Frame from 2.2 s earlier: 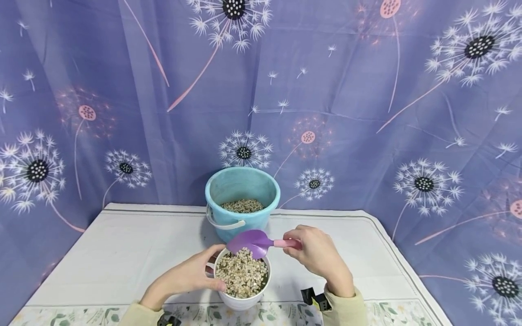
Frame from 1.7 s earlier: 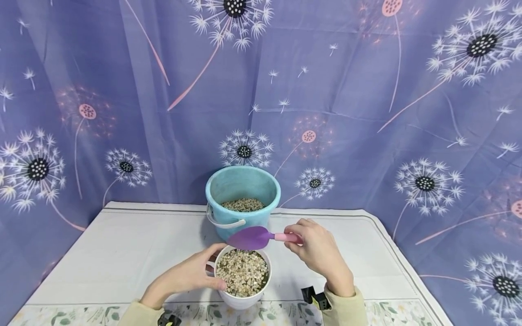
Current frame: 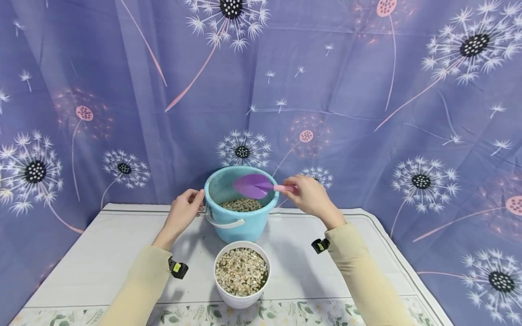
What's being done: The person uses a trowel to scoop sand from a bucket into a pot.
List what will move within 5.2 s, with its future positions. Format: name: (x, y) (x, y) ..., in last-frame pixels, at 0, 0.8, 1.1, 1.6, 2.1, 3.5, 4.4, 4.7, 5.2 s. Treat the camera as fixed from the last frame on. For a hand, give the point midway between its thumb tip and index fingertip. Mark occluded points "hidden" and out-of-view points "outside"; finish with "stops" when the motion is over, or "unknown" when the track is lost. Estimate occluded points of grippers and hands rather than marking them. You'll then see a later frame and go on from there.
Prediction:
purple trowel with pink handle: (266, 187) (253, 188) (249, 191) (250, 197) (254, 205) (247, 198) (260, 193) (267, 197) (269, 229)
left hand: (207, 193) (213, 191) (212, 191) (213, 191) (213, 192) (213, 192) (203, 192) (201, 208) (220, 238)
right hand: (284, 191) (265, 186) (260, 185) (262, 189) (266, 202) (263, 197) (277, 196) (285, 200) (290, 233)

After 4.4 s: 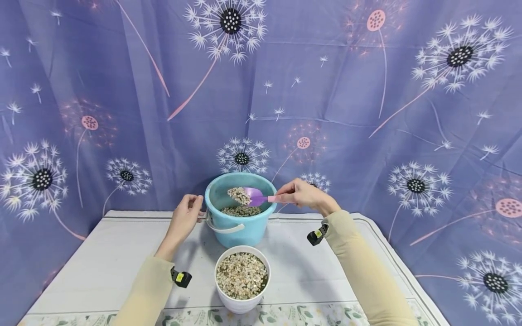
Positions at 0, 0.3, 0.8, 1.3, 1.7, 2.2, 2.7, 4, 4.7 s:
purple trowel with pink handle: (259, 197) (266, 201) (268, 232) (266, 254) (263, 260) (265, 262) (268, 256) (264, 251) (261, 238)
left hand: (204, 197) (201, 213) (220, 242) (229, 263) (232, 269) stops
right hand: (276, 200) (284, 203) (288, 235) (287, 256) (283, 262) (286, 263) (292, 257) (287, 252) (285, 240)

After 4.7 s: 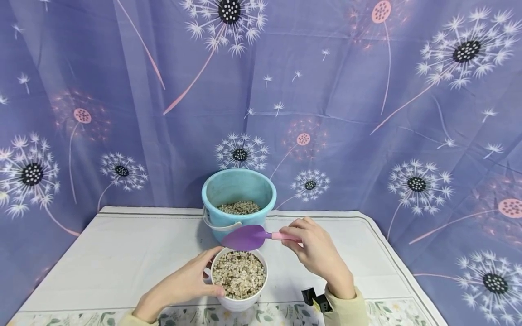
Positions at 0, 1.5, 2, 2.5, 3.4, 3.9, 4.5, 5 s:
purple trowel with pink handle: (259, 236) (258, 190) (251, 191) (246, 192) (249, 205) (249, 209) (244, 206) (246, 198)
left hand: (228, 266) (206, 198) (209, 192) stops
right hand: (283, 239) (273, 194) (265, 193) (259, 190) (258, 195) (263, 209) (257, 206) (262, 199)

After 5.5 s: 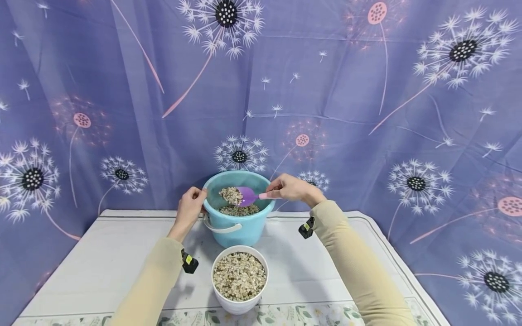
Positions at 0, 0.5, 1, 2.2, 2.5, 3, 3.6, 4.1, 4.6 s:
purple trowel with pink handle: (250, 197) (257, 197) (254, 220) (262, 257) (262, 257) (264, 257) (261, 256) (260, 251) (258, 246)
left hand: (209, 193) (200, 199) (205, 236) (227, 265) (228, 270) stops
right hand: (268, 198) (273, 199) (276, 221) (281, 256) (281, 258) (284, 259) (280, 257) (277, 252) (275, 249)

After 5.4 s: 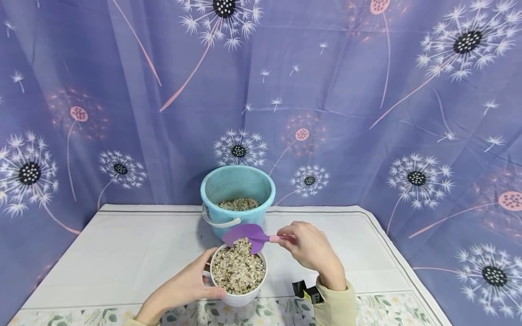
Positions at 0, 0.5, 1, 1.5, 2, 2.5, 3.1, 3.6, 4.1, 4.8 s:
purple trowel with pink handle: (259, 238) (262, 235) (261, 232) (257, 229) (258, 197) (256, 189) (252, 195) (250, 193) (245, 200) (243, 206)
left hand: (226, 266) (226, 267) (226, 267) (226, 267) (217, 247) (206, 201) (211, 190) stops
right hand: (278, 241) (284, 239) (283, 237) (279, 233) (276, 201) (271, 191) (268, 189) (263, 184) (256, 192) (259, 204)

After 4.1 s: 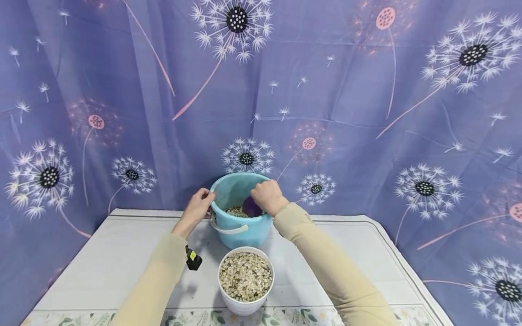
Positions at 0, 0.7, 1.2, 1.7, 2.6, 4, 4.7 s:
purple trowel with pink handle: (252, 206) (251, 212) (248, 210) (252, 200) (267, 195) (271, 253) (271, 255)
left hand: (218, 195) (218, 196) (218, 196) (218, 195) (207, 198) (227, 259) (237, 272)
right hand: (263, 198) (267, 211) (264, 211) (270, 201) (285, 199) (291, 255) (289, 258)

